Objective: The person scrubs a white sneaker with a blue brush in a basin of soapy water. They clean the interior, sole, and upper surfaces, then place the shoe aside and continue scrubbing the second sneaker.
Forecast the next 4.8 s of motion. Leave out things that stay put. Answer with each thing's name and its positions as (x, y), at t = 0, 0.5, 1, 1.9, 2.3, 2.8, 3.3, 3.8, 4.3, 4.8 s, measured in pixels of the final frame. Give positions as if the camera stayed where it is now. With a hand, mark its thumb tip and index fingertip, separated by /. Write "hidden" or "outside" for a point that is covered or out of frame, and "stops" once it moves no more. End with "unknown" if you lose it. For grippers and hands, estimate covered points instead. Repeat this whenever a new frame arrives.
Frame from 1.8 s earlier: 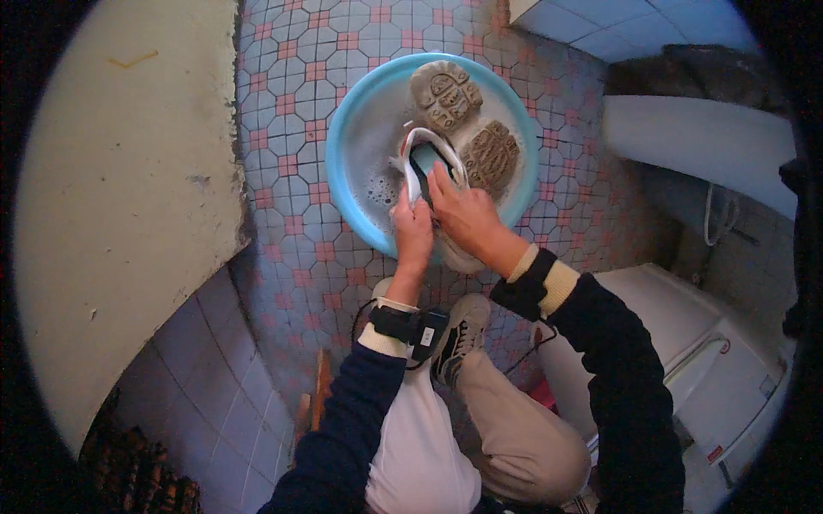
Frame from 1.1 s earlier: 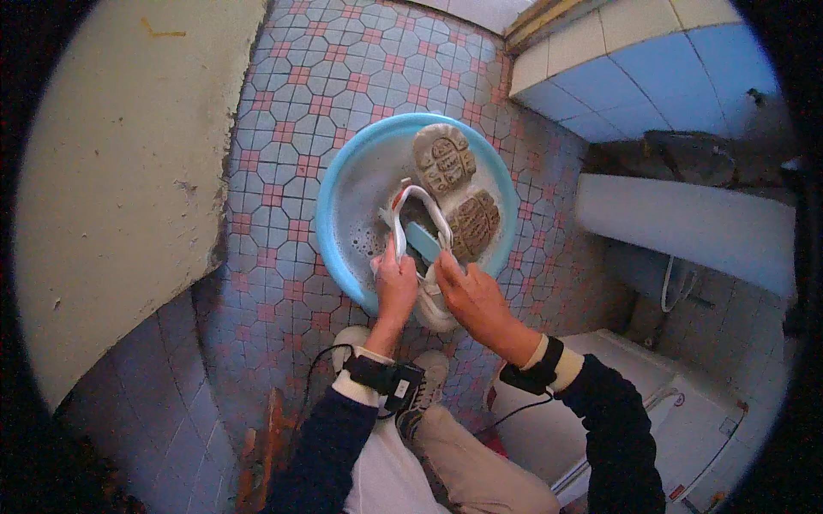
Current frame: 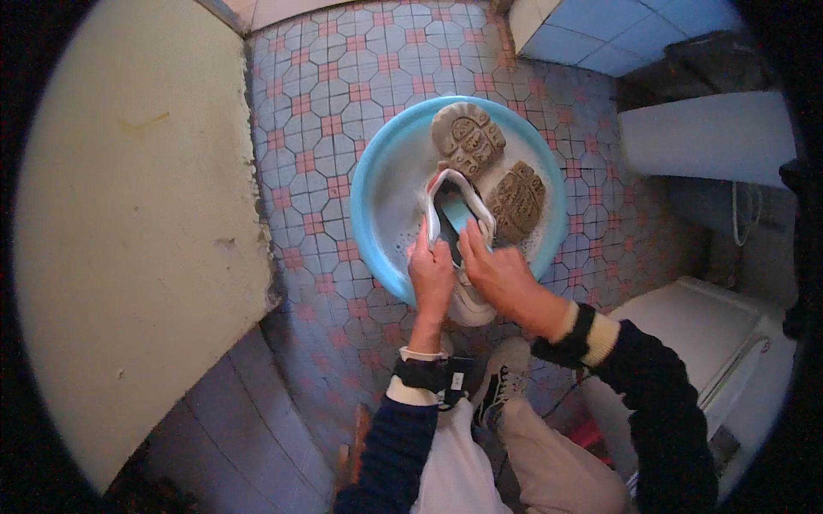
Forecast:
blue scrub brush: (464, 222) (457, 211) (460, 228) (461, 246) (460, 242) (460, 242) (458, 227) (449, 208) (445, 217) (465, 242)
right hand: (480, 268)/(470, 236) (475, 261)/(467, 228) (473, 271)/(466, 236) (479, 279)/(470, 249) (476, 281)/(468, 250) (476, 275)/(464, 243) (476, 269)/(462, 237) (472, 263)/(458, 231) (469, 263)/(457, 234) (484, 286)/(471, 252)

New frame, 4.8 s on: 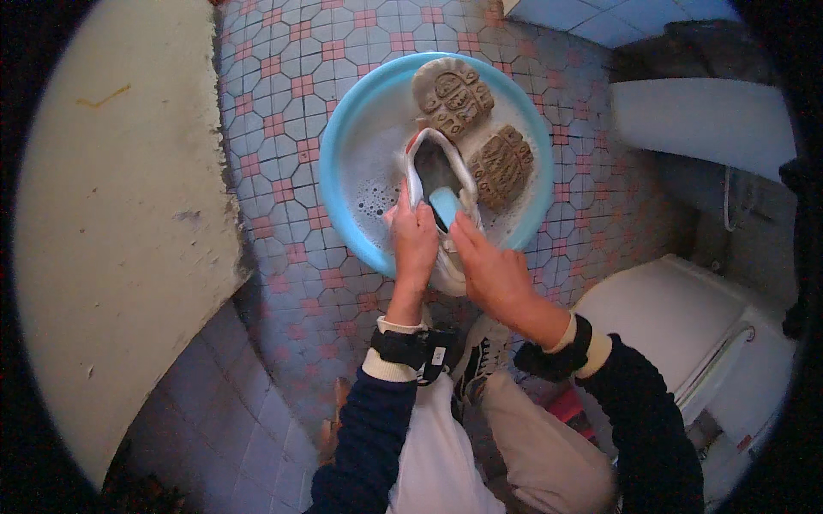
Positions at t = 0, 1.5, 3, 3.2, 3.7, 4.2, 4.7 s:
blue scrub brush: (450, 212) (432, 187) (436, 180) (443, 204) (447, 187) (429, 173) (435, 196)
right hand: (470, 260)/(456, 223) (453, 233)/(434, 196) (459, 232)/(447, 196) (458, 239)/(453, 214) (467, 228)/(454, 194) (452, 226)/(444, 196) (454, 238)/(444, 209)

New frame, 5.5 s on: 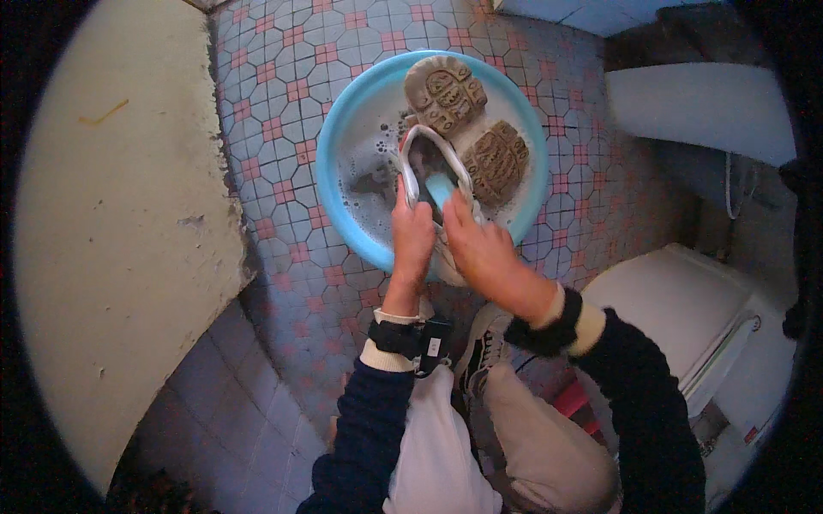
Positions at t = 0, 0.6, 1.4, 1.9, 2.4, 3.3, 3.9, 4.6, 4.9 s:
white sneaker with red heel: (438, 203) (433, 202) (438, 204) (439, 202) (432, 199) (426, 193) (412, 179) stops
blue scrub brush: (444, 195) (422, 199) (475, 169) (453, 122) (461, 114) (406, 166) (393, 197) (396, 200) (406, 203)
left hand: (421, 205)/(405, 172) (395, 206)/(405, 199) (399, 182)/(397, 177) (401, 170)/(389, 171) (410, 166)/(382, 152) (408, 190)/(418, 191) (376, 204)/(393, 193) (349, 183)/(354, 169) (384, 170)/(377, 155)
right hand: (461, 230)/(449, 195) (440, 236)/(431, 205) (508, 205)/(488, 174) (469, 152)/(459, 123) (469, 146)/(471, 112) (444, 187)/(432, 181) (431, 194)/(431, 195) (434, 197)/(432, 194) (437, 200)/(436, 198)

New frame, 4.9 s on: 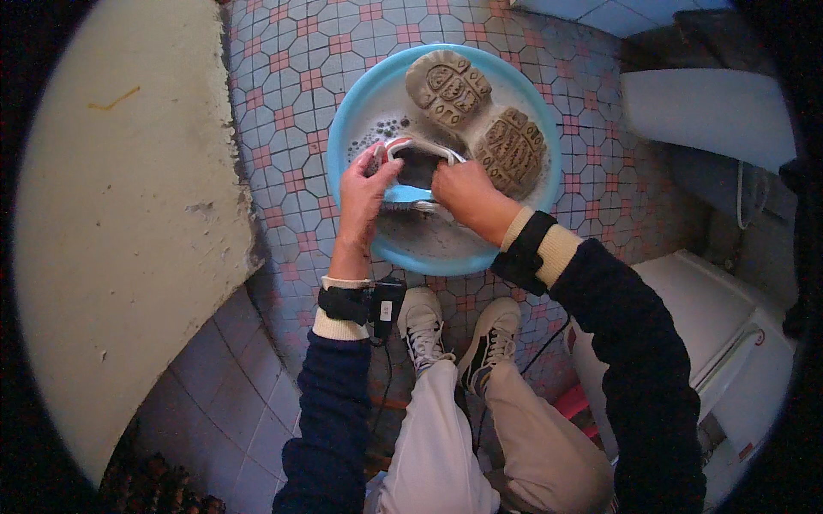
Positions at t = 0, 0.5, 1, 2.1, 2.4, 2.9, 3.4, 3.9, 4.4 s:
white sneaker with red heel: (424, 173) (428, 175) (434, 179) (460, 208) (455, 149) (461, 146) (465, 151) (460, 150) (454, 155)
blue scrub brush: (415, 195) (423, 201) (443, 177) (601, 146) (589, 51) (560, 48) (549, 70) (505, 40) (531, 52)
left hand: (393, 161)/(387, 146) (396, 155)/(388, 145) (395, 146)/(389, 147) (367, 189)/(374, 182) (374, 211)/(373, 203) (409, 216)/(386, 185) (422, 195)/(400, 149) (439, 208)/(421, 181) (439, 218)/(423, 194)
right hand: (447, 193)/(446, 192) (464, 203)/(465, 197) (479, 202)/(488, 188) (548, 219)/(552, 187) (548, 124)/(540, 93) (547, 105)/(530, 78) (549, 112)/(535, 102) (513, 67)/(487, 66) (531, 88)/(524, 87)

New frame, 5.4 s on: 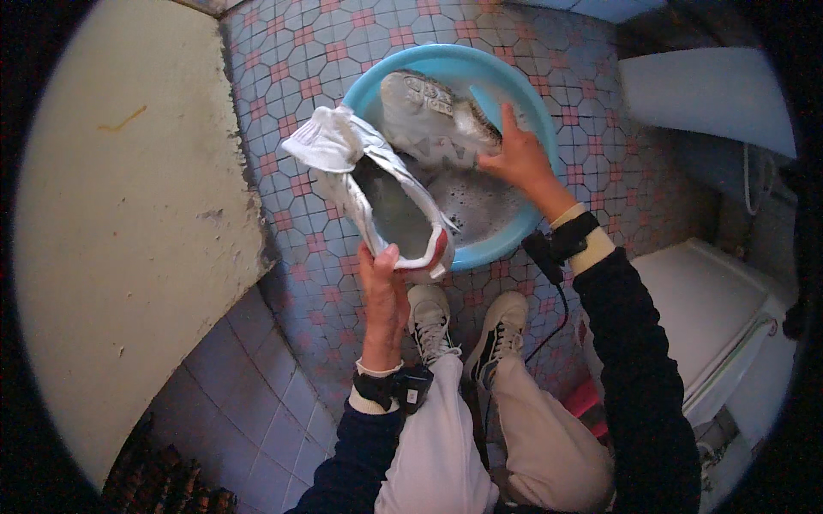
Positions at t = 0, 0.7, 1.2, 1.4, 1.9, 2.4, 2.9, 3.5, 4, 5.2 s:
white sneaker with red heel: (374, 190) (401, 183) (405, 182) (405, 182) (410, 183) (411, 181) (411, 180) (414, 179) stops
white sneaker with red heel: (437, 122) (452, 134) (450, 124) (453, 122) (472, 103) (496, 95) (536, 115) (565, 130) (586, 136) (596, 167)
blue scrub brush: (490, 109) (497, 140) (485, 104) (496, 94) (537, 76) (563, 74) (604, 105) hidden hidden hidden
left hand: (392, 250)/(386, 227) (430, 228)/(392, 219) (430, 220)/(401, 212) stops
right hand: (483, 161)/(508, 105) (506, 202)/(508, 148) (467, 183)/(487, 99) (474, 183)/(500, 96) (507, 167)/(543, 82) (523, 163)/(570, 78) (560, 156)/(608, 96) (606, 153)/(599, 128) (588, 191)/(609, 154) (608, 193)/(624, 183)

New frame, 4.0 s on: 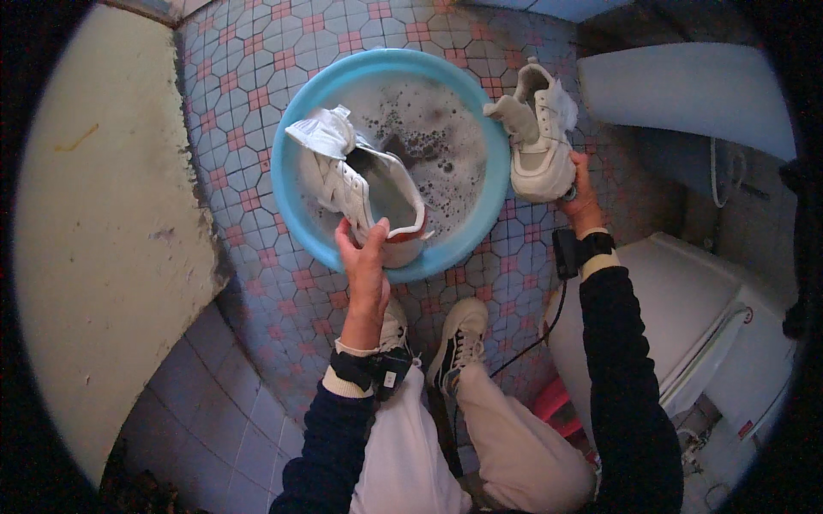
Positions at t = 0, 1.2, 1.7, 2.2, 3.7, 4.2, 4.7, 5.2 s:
white sneaker with red heel: (360, 182) (359, 179) (365, 171) (356, 159) (373, 161) (369, 156) (371, 162) (377, 164)
white sneaker with red heel: (538, 132) (548, 164) (478, 178) stops
blue scrub brush: hidden hidden (440, 192) (405, 197) (363, 184) (360, 171) (357, 146) (350, 153)
left hand: (377, 223)/(352, 213) (375, 223)/(350, 208) (368, 218)/(349, 194) (389, 219)/(327, 189) (354, 193)/(370, 190) (348, 192)/(363, 185) (343, 186)/(360, 186) (344, 183)/(364, 183)
right hand: (541, 187)/(561, 150) (561, 188)/(577, 178) (483, 245)/(478, 202) (430, 214)/(410, 191) (381, 219)/(374, 200) (370, 206)/(365, 187) (360, 179)/(363, 173) (370, 172)/(370, 161)

